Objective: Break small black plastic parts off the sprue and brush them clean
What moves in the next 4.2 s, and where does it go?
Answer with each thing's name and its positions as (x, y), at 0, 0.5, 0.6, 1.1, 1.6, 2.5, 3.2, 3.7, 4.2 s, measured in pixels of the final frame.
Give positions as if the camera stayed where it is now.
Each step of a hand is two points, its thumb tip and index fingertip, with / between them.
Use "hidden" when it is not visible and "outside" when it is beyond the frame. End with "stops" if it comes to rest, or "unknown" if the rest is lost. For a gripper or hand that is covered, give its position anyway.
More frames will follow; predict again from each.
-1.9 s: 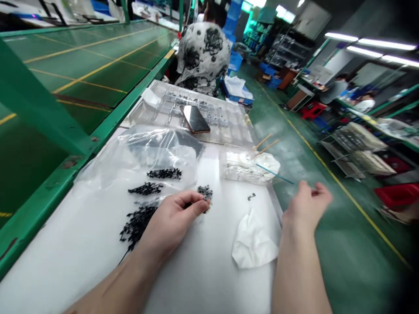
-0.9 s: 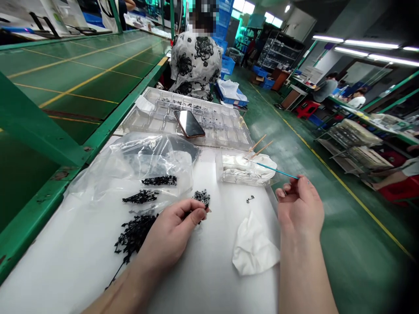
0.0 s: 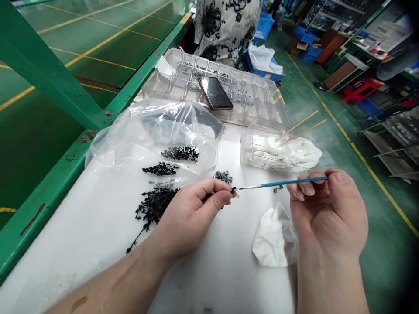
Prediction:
blue-handled brush: (285, 182) (285, 181) (292, 178) (316, 160) (314, 164) stops
small black plastic stem part: (233, 189) (233, 190) (233, 190) (231, 194) (225, 185) (239, 196) (239, 198) (248, 192) (277, 188)
left hand: (231, 190)/(233, 198) (231, 191)/(234, 199) (231, 191)/(234, 199) (231, 189)/(225, 198) (225, 181)/(225, 191) (235, 197)/(237, 207) (234, 197)/(241, 207) (233, 189)/(234, 194) (230, 191)/(236, 191)
right hand: (330, 174)/(328, 175) (332, 174)/(328, 174) (340, 173)/(337, 173) (352, 164)/(343, 174) (240, 192)/(238, 191) (246, 198)/(250, 196) (239, 203)/(237, 194) (263, 196)/(263, 195) (284, 182)/(287, 192)

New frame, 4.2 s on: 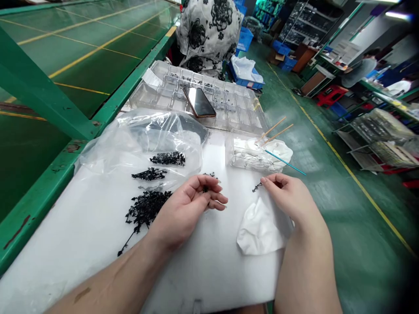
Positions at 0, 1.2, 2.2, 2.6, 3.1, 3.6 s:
small black plastic stem part: hidden (222, 201) (224, 199) (222, 197) (221, 195) (213, 185)
left hand: (213, 190)/(217, 189) (219, 196)/(222, 198) (225, 198)/(221, 207) (225, 197)/(220, 206) (223, 196)/(218, 206) (215, 185)/(212, 194)
right hand: (262, 180)/(266, 188) (227, 202)/(221, 202) (296, 173)/(301, 168) (304, 167)/(301, 173) (307, 164)/(305, 164) (320, 168)/(323, 167)

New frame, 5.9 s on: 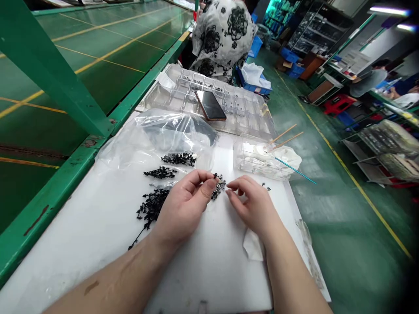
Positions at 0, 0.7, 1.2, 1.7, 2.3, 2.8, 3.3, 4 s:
blue-handled brush: (295, 170) (295, 170) (295, 170) (295, 170) (295, 170) (295, 170) (296, 168) (306, 164)
small black plastic stem part: (215, 176) (232, 193) (235, 199) (233, 200) hidden hidden hidden hidden
left hand: (217, 178)/(215, 187) (232, 196)/(230, 203) (235, 200)/(234, 209) (230, 200)/(232, 206) (233, 195)/(229, 199) (227, 190)/(224, 194) (228, 190)/(221, 196) (228, 189)/(223, 198)
right hand: (229, 192)/(227, 190) (242, 189)/(243, 185) (236, 202)/(237, 195) (235, 205)/(234, 201) (225, 209)/(223, 206) (295, 177)/(296, 172) (315, 176)/(313, 180) (336, 174)/(335, 178)

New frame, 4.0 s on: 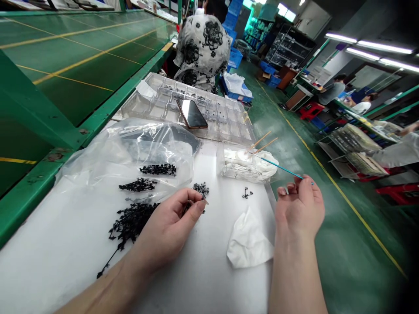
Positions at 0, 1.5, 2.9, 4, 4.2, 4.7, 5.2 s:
blue-handled brush: (280, 167) (269, 175) (269, 172) stops
small black plastic stem part: (204, 197) (207, 201) (202, 196) (204, 198) (205, 198) (212, 205) (213, 208)
left hand: (206, 199)/(203, 207) (205, 204)/(201, 214) (202, 198)/(201, 204) (205, 201)/(203, 209) (206, 203)/(205, 210) (209, 211)/(210, 216) (211, 213)/(212, 219)
right hand: (305, 176)/(306, 180) (294, 178)/(293, 181) (211, 193)/(209, 193) (215, 196)/(214, 192) (218, 199)/(219, 194) (221, 203)/(222, 202) (214, 208)/(215, 206)

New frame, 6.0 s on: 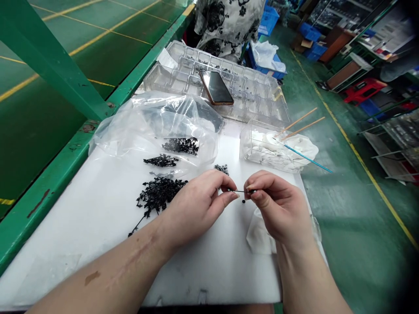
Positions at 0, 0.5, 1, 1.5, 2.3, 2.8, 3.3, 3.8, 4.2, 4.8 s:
blue-handled brush: (306, 158) (306, 158) (306, 158) (306, 158) (306, 158) (306, 158) (306, 158) (306, 158) (310, 155) (295, 158)
small black plastic stem part: (240, 191) (273, 174) (270, 184) hidden hidden hidden hidden hidden hidden hidden
small black plastic stem part: hidden hidden hidden hidden (233, 190) (237, 193) (241, 197) (241, 195) (239, 197) (225, 172)
left hand: (233, 193)/(235, 194) (228, 179)/(228, 177) (229, 173)/(228, 172) (238, 187)/(234, 192) (234, 186)/(237, 186) (240, 194)/(236, 206) (238, 202)/(239, 207) (241, 197)/(238, 203) (240, 198)/(235, 205) (226, 175)/(225, 179)
right hand: (249, 191)/(251, 192) (283, 172)/(281, 173) (272, 180)/(272, 180) (266, 192)/(265, 198) (244, 202)/(241, 207) (242, 199)/(236, 194) (243, 197)/(242, 195) (357, 172)/(382, 176) (337, 161)/(329, 168) (341, 163)/(336, 164)

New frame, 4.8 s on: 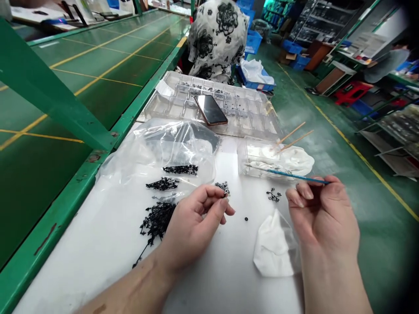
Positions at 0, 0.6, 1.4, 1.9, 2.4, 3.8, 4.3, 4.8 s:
blue-handled brush: (291, 175) (281, 188) (279, 188) (303, 167) hidden (304, 175) stops
small black plastic stem part: (225, 194) (226, 191) (227, 192) (227, 193) (226, 194) (245, 214) stops
left hand: (226, 198)/(226, 201) (227, 198)/(227, 199) (228, 200)/(227, 201) (226, 199)/(227, 201) (229, 199)/(226, 202) (240, 222)/(246, 221) (241, 221)/(246, 223) (238, 217)/(246, 219)
right hand: (334, 180)/(331, 179) (321, 182)/(318, 185) (317, 184)/(317, 185) (340, 178)/(341, 180) unknown

